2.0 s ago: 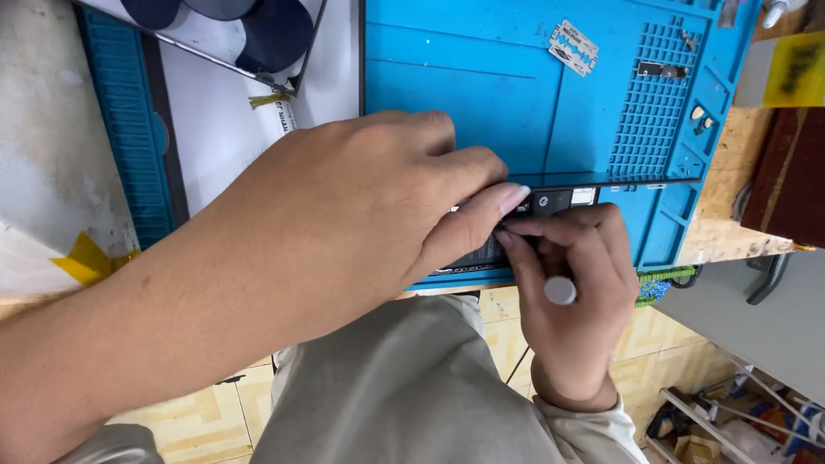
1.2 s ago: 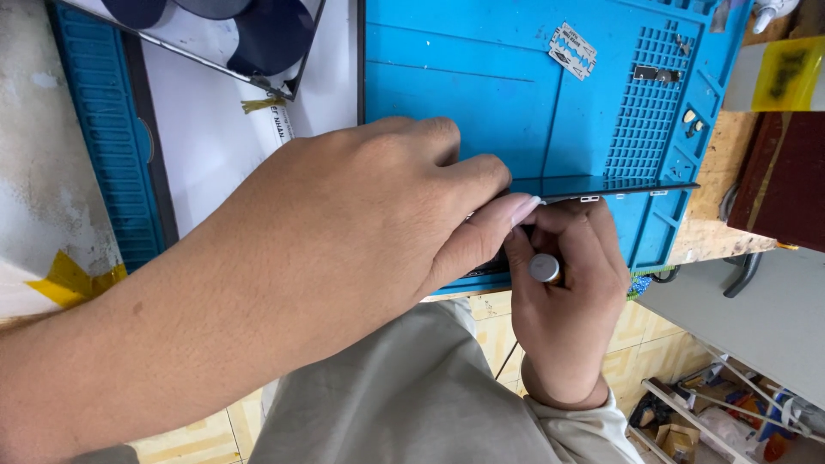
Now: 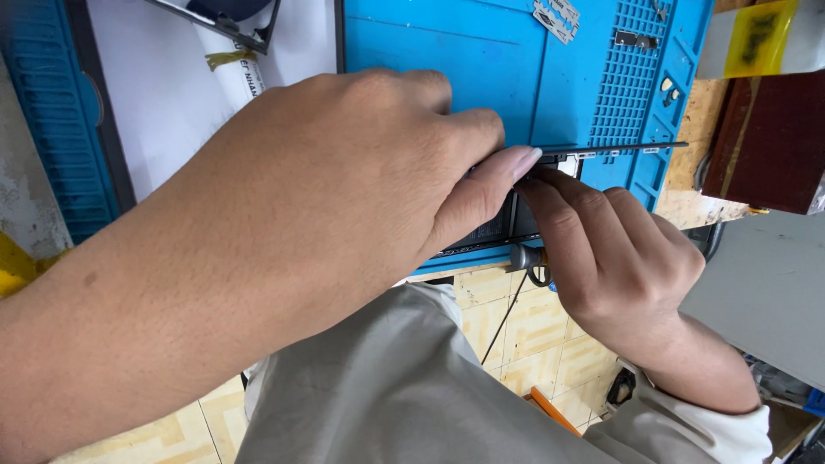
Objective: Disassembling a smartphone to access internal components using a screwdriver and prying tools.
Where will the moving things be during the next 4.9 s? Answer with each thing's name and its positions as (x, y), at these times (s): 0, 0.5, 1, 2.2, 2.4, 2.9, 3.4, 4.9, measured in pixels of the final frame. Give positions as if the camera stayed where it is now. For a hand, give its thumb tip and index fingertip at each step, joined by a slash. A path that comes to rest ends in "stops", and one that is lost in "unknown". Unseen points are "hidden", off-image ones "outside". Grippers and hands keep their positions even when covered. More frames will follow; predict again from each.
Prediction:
phone display panel: (544, 151) (545, 152) (545, 151) (565, 150) (566, 152) (573, 149) (575, 148) (586, 148)
orange screwdriver with silver cap: (525, 258) (518, 260) (502, 271) (489, 258) (483, 272) (492, 254) (489, 256) hidden
left hand: (517, 167)/(420, 204) (515, 172)/(421, 202) (516, 170)/(425, 203) (534, 148)/(431, 210) (534, 150)/(430, 212) (533, 150)/(436, 207) (537, 147)/(437, 212) (463, 164)/(463, 220)
right hand: (538, 180)/(538, 180) (540, 173)/(540, 189) (534, 194)/(532, 194) (560, 184)/(535, 199) (548, 203)/(532, 235) (549, 180)/(536, 212) (554, 179)/(545, 211) (599, 164)/(586, 206)

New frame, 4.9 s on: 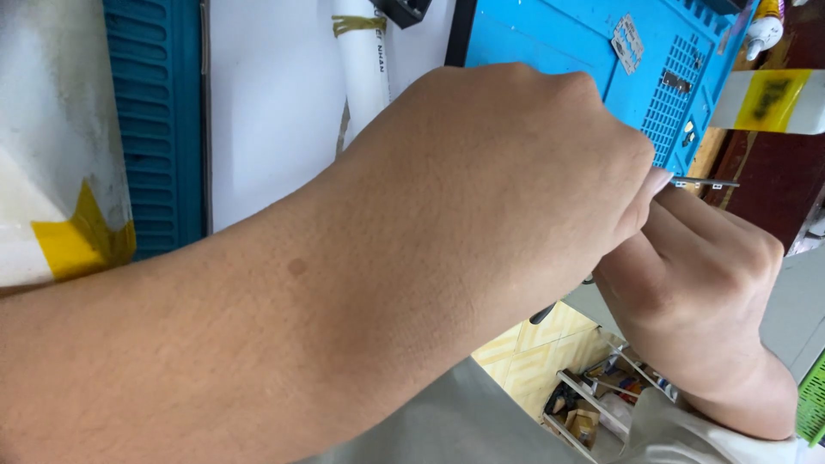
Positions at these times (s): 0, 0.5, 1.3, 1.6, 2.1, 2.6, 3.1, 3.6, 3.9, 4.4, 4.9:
phone display panel: (696, 182) (693, 182) (695, 175) (690, 174) (663, 176) (663, 172) (668, 172) (688, 174) (689, 164) (735, 172) (722, 189)
orange screwdriver with silver cap: hidden hidden hidden (621, 342) (569, 280) (558, 270) (557, 263) (681, 338) (678, 312) (585, 306) (566, 299)
left hand: (546, 180)/(550, 237) (545, 172)/(556, 230) (626, 156)/(531, 232) (635, 166)/(528, 220) (602, 211)/(546, 202) (599, 220)/(526, 222) (642, 193)/(544, 211) (638, 185)/(538, 205) (624, 179)/(573, 178) (661, 178)/(668, 146) (649, 189)/(664, 158)
right hand: (656, 195)/(640, 234) (672, 212)/(644, 268) (609, 217)/(599, 265) (580, 247)/(610, 239) (554, 220)/(554, 220) (569, 217)/(554, 218) (565, 217)/(567, 193) (679, 261)/(686, 267) (676, 251)/(640, 238) (573, 263)/(586, 218) (563, 253)/(575, 213)

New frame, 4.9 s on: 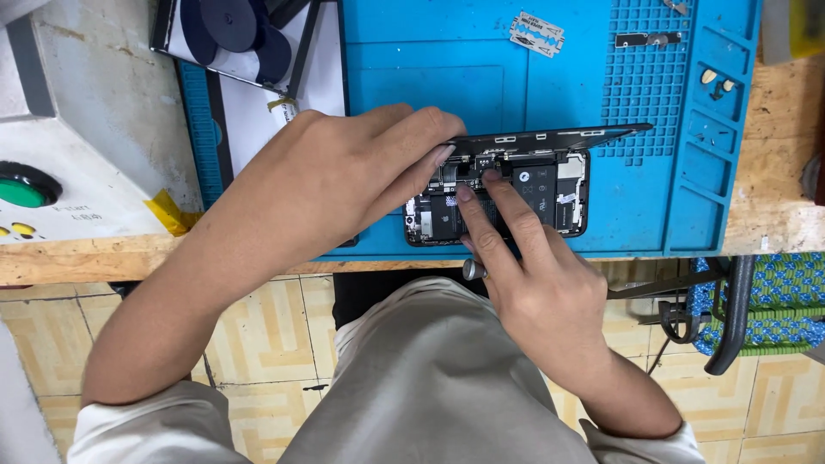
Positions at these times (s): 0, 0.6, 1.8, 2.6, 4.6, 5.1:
phone display panel: (535, 142) (529, 129) (533, 111) (423, 295) (471, 228) (483, 224)
orange screwdriver with silver cap: (476, 269) (474, 270) (499, 281) (568, 340) (600, 324) (613, 315)
box holding a dark mini fan: (235, 32) (235, 32) hidden outside outside outside
left hand: (439, 156)/(449, 129) (442, 133)/(447, 118) (394, 100)/(417, 101) outside outside outside
right hand: (473, 228)/(464, 191) (470, 229)/(466, 186) (493, 239)/(474, 201) (502, 343)/(485, 327) (531, 298)/(531, 247) (548, 292)/(544, 242)

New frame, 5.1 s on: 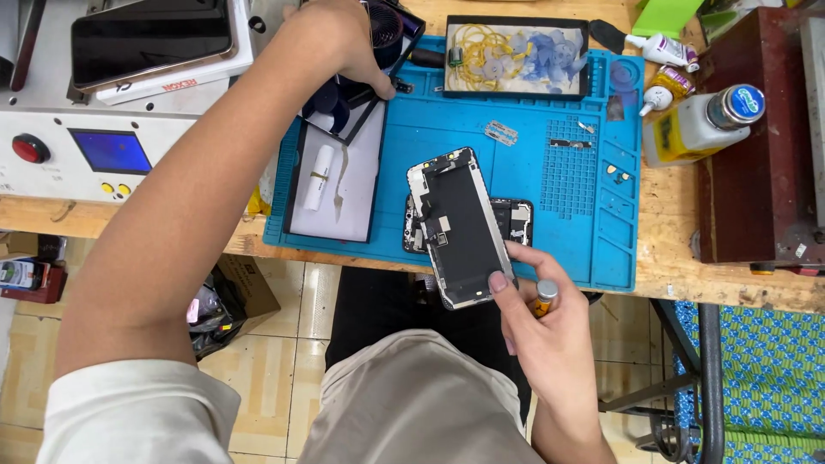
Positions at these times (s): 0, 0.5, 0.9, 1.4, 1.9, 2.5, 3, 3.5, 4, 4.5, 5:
phone display panel: (459, 228) (459, 239) (475, 246) (474, 259) (465, 267) (468, 267) (449, 267) (377, 208) (359, 190) (336, 158) (343, 155)
orange screwdriver with silver cap: (543, 300) (539, 311) (553, 317) (561, 329) (557, 330) (559, 330) (537, 326) (427, 247) (417, 237) (362, 209) (349, 207)
box holding a dark mini fan: (361, 71) (367, 36) (367, 36) (367, 36) (362, 54) (383, 40) (394, 47) (406, 55) stops
black tray with yellow wire and blue picks: (517, 57) (551, 57) (564, 59) (601, 66) (571, 68) stops
white roll with rubber band: (318, 178) (318, 178) (318, 178) (318, 178) (318, 178) (318, 178) (318, 178) (318, 178) (318, 173) (305, 166) (307, 164)
left hand: (398, 97)/(352, 38) (486, 121)/(546, 12) (523, 102)/(591, 10) (562, 116)/(647, 13) (387, 99)/outside (379, 93)/(379, 13) unknown
right hand: (497, 276)/(499, 249) (498, 285)/(494, 256) (510, 292)/(504, 266) (515, 306)/(510, 275) (511, 310)/(505, 278) (511, 310)/(506, 278) (490, 311)/(487, 281) (393, 241)/(386, 204) (387, 236)/(363, 214) (346, 210)/(332, 186) (344, 218)/(369, 155)

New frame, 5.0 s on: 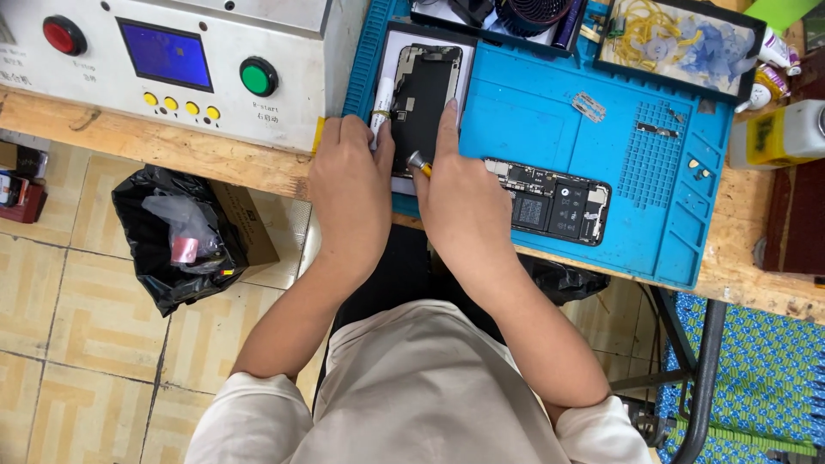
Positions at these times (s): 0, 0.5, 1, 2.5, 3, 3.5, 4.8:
opened phone body: (544, 201) (544, 201) (533, 200) (501, 125) (498, 139) (498, 139) (533, 133)
orange screwdriver with silver cap: (421, 165) (577, 196) (583, 215) hidden hidden hidden hidden
left hand: (384, 128)/(371, 149) (386, 130)/(370, 140) (466, 222)/(437, 201) outside (493, 436)/(534, 425) (477, 271)/(473, 249) (459, 228)/(444, 199)
right hand: (416, 176)/(453, 110) (536, 185)/(541, 162) (547, 236)/(590, 210) (467, 146)/(522, 155) outside outside (568, 153)/(563, 134)

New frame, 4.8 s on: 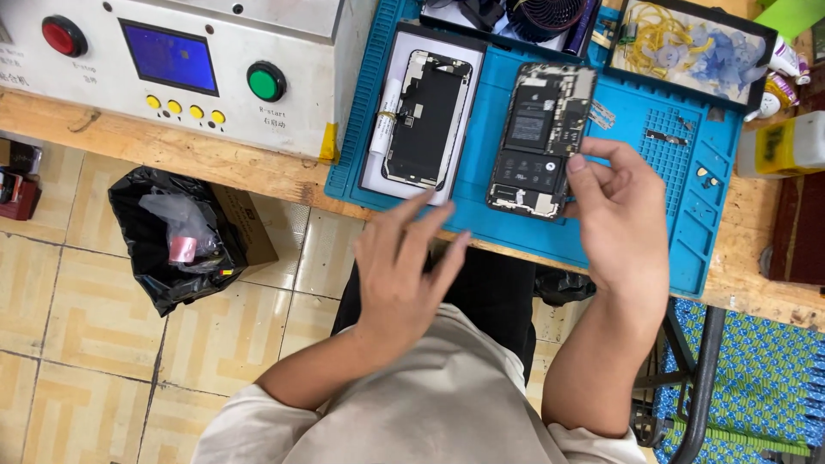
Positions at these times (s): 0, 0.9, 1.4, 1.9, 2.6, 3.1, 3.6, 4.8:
opened phone body: (541, 142) (524, 164) (521, 151) (505, 132) (498, 150) (454, 151) (534, 145) (487, 145)
left hand: (467, 237)/(453, 208) (437, 175)/(415, 122) (439, 169)/(413, 121) (437, 205)/(401, 177) (474, 240)/(394, 164) (476, 235)/(406, 157) (487, 222)/(431, 147) outside
right hand: (577, 163)/(571, 143) (556, 182)/(550, 161) (552, 169)/(544, 148) (549, 130)/(535, 111) (535, 172)/(529, 156) (479, 167)/(481, 159) (571, 161)/(565, 146) (525, 164)/(514, 156)

